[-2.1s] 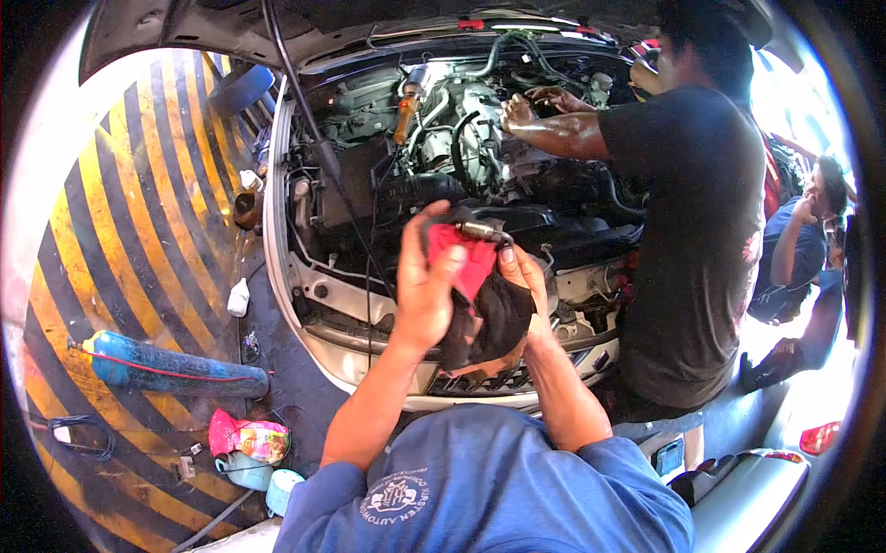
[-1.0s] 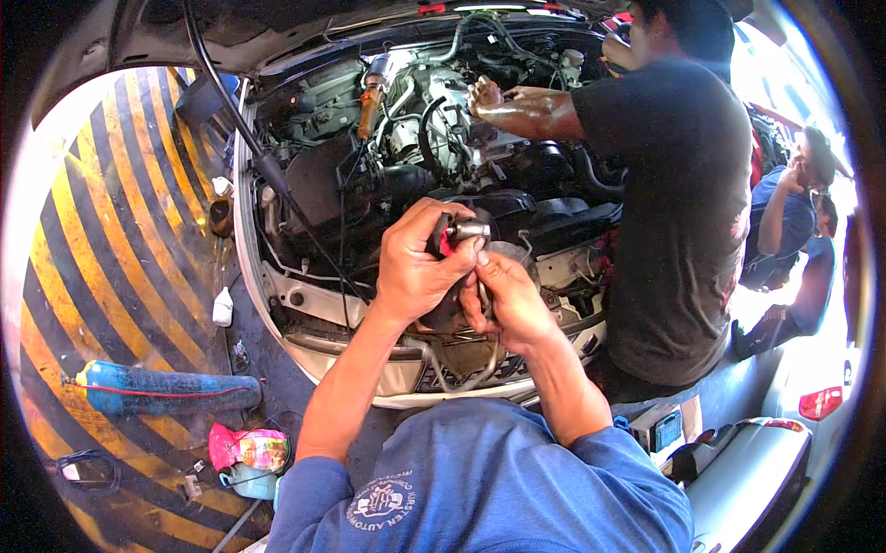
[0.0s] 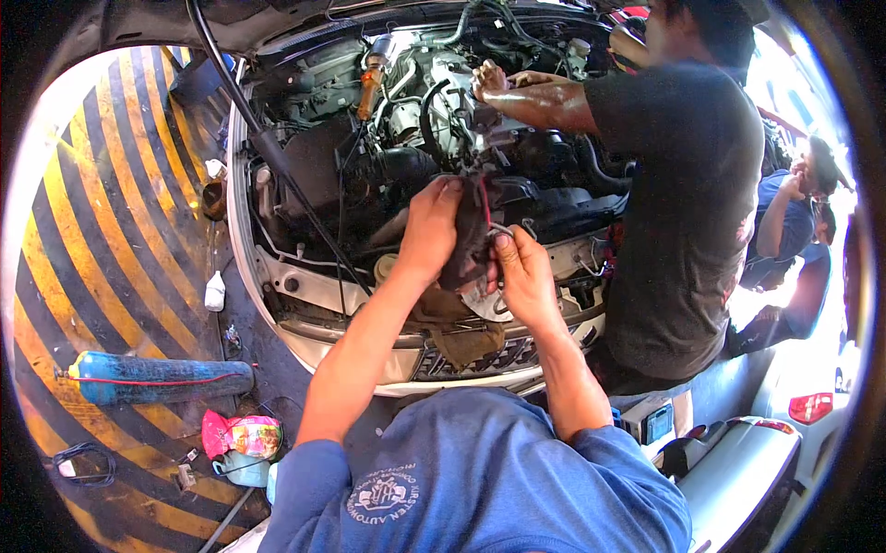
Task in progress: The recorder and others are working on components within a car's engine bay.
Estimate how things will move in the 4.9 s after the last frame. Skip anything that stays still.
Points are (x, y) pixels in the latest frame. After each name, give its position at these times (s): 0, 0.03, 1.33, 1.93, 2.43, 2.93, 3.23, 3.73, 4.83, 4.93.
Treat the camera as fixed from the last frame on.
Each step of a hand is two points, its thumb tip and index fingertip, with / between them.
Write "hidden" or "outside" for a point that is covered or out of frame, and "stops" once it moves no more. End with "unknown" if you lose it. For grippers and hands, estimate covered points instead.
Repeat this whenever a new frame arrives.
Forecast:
red and black rag: (469, 238) (466, 235) (461, 280) (503, 255) (496, 266) (454, 230) (514, 239) (464, 208) (480, 252) (479, 247)
bent metal fuel pipe: (504, 256) (504, 256) (567, 303) (576, 299) (567, 296) (539, 301) (529, 324) (529, 301) (518, 314) (518, 313)
left hand: (451, 182)/(465, 191) (445, 183)/(462, 192) (424, 251)/(461, 239) (479, 221)/(472, 213) (490, 230)/(498, 225) (439, 192)/(446, 181) (510, 217)/(508, 184) (454, 174)/(453, 161) (469, 237)/(473, 212) (472, 235)/(474, 212)
right hand: (497, 232)/(489, 251) (502, 230)/(493, 251) (621, 217)/(618, 237) (637, 216)/(633, 233) (614, 212)/(601, 224) (568, 224)/(551, 245) (539, 239)/(526, 257) (544, 230)/(528, 252) (513, 242)/(500, 261) (516, 241)/(504, 262)

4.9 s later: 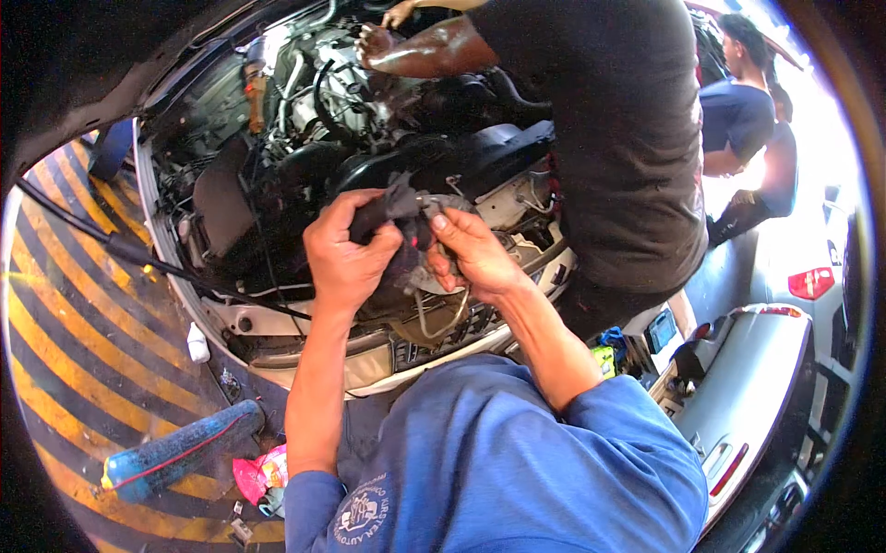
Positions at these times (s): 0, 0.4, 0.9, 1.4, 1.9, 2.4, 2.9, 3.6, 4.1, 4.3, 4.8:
red and black rag: (395, 235) (374, 258) (369, 257) (420, 244) (398, 248) (418, 238) (345, 243) (428, 299) (377, 273) (374, 276) (378, 282)
bent metal fuel pipe: (462, 290) (440, 247) (450, 294) (450, 323) (451, 325) (455, 318) (476, 275) (470, 268) (469, 267) (482, 272) (477, 276)
left hand: (382, 224)/(377, 199) (374, 218)/(387, 207) (347, 219)/(354, 208) (426, 218)/(420, 195) (363, 205)/(399, 188) (415, 214)/(417, 183) (318, 208)/(324, 190) (436, 311)/(434, 284) (415, 291)/(425, 275) (405, 294)/(413, 279) (409, 300)/(411, 271)
right hand: (435, 213)/(429, 240) (436, 228)/(432, 241) (446, 218)/(437, 246) (436, 236)/(419, 242) (441, 234)/(420, 238) (440, 230)/(424, 237) (477, 191)/(467, 213) (486, 219)/(478, 226) (476, 218)/(461, 229) (465, 217)/(464, 238) (492, 184)/(484, 202)

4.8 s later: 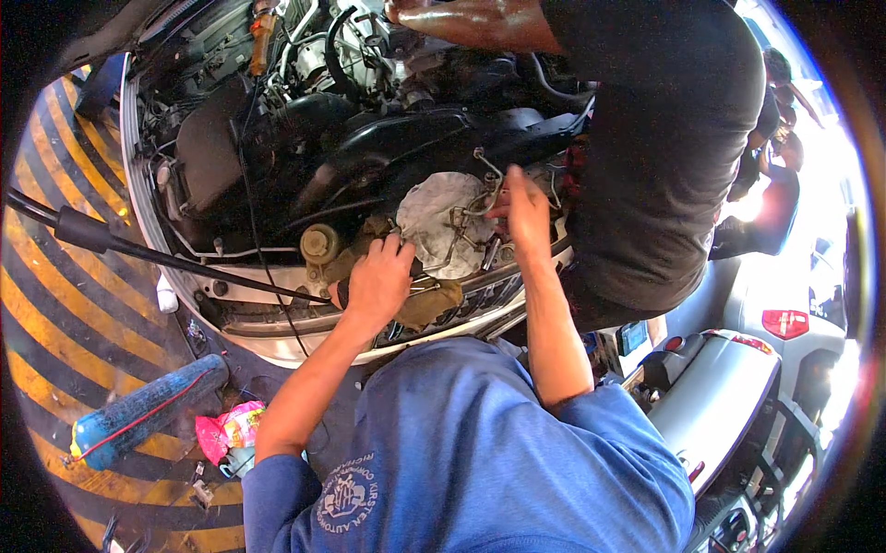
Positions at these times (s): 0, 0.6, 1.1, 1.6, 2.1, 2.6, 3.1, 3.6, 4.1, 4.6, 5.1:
red and black rag: (371, 256) (366, 275) (433, 278) (428, 284) (419, 287) (402, 202) (417, 198) (367, 191) (466, 232) (399, 209) (370, 186)
bent metal fuel pipe: (487, 200) (491, 232) (502, 237) (526, 236) (522, 271) (464, 224) (464, 234) (513, 222) (511, 228) (510, 242) (501, 248)
left hand: (402, 279)/(409, 249) (375, 286)/(364, 253) (431, 288)/(442, 256) (426, 300)/(434, 259) (411, 302)/(420, 266) (367, 200)/(371, 167) (411, 160)/(399, 143) (353, 148)/(348, 130) (472, 202)/(466, 177) (383, 168)/(391, 152) (364, 132)/(367, 138)
right hand: (511, 171)/(497, 187) (516, 178)/(499, 188) (513, 182)/(498, 194) (547, 168)/(528, 177) (538, 188)/(526, 201) (500, 197)/(479, 221) (444, 220)/(453, 187) (521, 195)/(512, 212) (481, 228)/(484, 203) (497, 234)/(496, 225) (495, 235)/(498, 224)

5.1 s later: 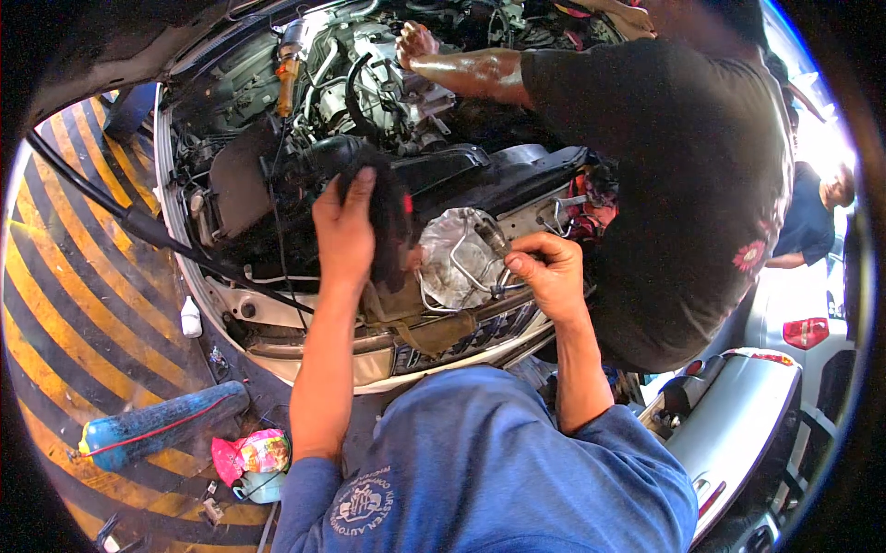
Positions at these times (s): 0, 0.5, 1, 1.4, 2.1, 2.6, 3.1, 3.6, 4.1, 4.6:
red and black rag: (385, 218) (473, 244) (450, 256) (396, 222) (376, 283) (433, 331) (425, 339) (380, 361) (419, 345) (429, 287)
bent metal fuel pipe: (501, 271) (508, 258) (487, 239) (484, 251) (463, 239) (474, 248) (492, 259) stops
bent metal fuel pipe: (559, 210) (559, 210) (559, 210) (559, 210) (559, 210) (559, 210) (559, 210) (563, 203) (597, 212) (505, 234)
left hand: (378, 172)/(382, 177) (465, 204)/(469, 207) (431, 205)/(440, 195) (372, 176)/(376, 172) (356, 245)/(359, 238) (441, 315)/(436, 284) (435, 326)/(426, 289) (384, 338)/(373, 308) (427, 322)/(427, 290) (448, 280)/(432, 236)
right hand: (498, 262)/(501, 251) (487, 257)/(487, 248) (483, 242)/(485, 235) (481, 257)/(490, 245) (465, 248)/(467, 245) (456, 254)/(456, 240) (575, 228)/(583, 218) (550, 227)/(555, 219) (652, 204)/(639, 201) (551, 226)/(536, 229)

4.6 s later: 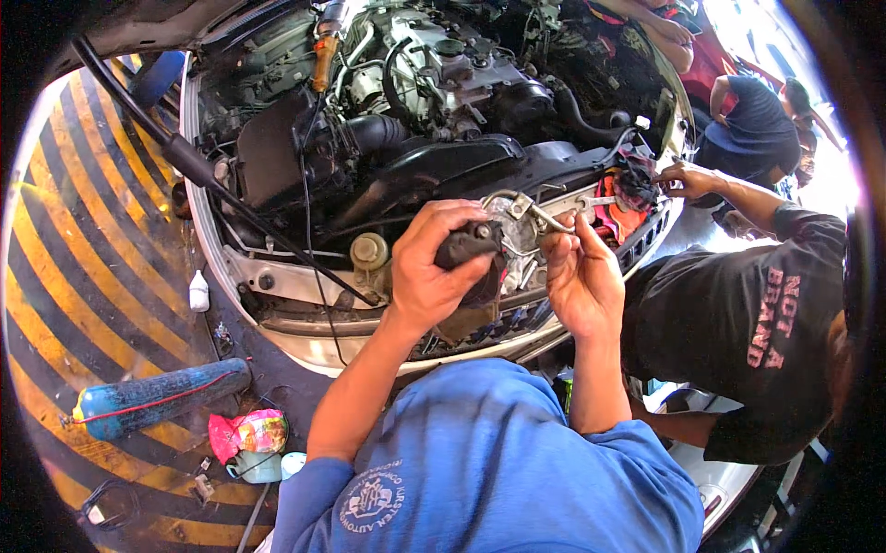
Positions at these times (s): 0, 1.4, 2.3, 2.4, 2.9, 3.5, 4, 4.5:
red and black rag: (471, 263) (428, 267) (452, 276) (440, 268) (492, 284) (474, 290) (489, 276) (421, 247)
bent metal fuel pipe: (547, 218) (580, 206) (508, 181) (505, 179) (507, 171) (507, 170) (528, 163) (548, 171)
left hand: (490, 258)/(479, 212) (415, 238)/(428, 219) (440, 229)/(438, 206) (418, 223)/(416, 196) (494, 250)/(495, 223) (489, 246)/(502, 238) (477, 241)/(462, 219) (416, 198)/(432, 210)
right hand: (587, 217)/(575, 218) (557, 189)/(538, 210) (497, 166)/(483, 188) (493, 169)/(481, 191) (490, 166)/(481, 187) (484, 182)/(479, 205) (498, 167)/(496, 190) (519, 174)/(514, 192)

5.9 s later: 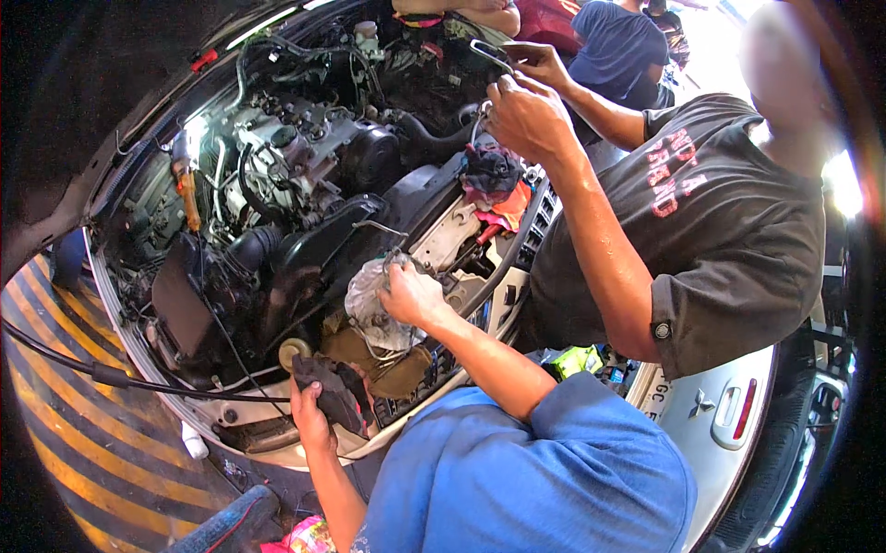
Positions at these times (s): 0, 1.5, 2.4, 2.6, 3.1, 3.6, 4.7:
red and black rag: (339, 391) (415, 366) (412, 380) (415, 379) (434, 348) (399, 299) (399, 299)
left hand: (316, 385)/(307, 362) (269, 451)/(264, 425) (607, 455)/(610, 448) (474, 458)/(481, 456) (226, 455)/(217, 448) (193, 393)/(180, 401) (208, 395)/(192, 395)
right hand: (381, 294)/(399, 274) (406, 341)/(394, 323) (404, 357)/(394, 343) (409, 357)/(399, 344) (438, 329)/(427, 309) (456, 276)/(459, 264) (467, 281)/(473, 279)

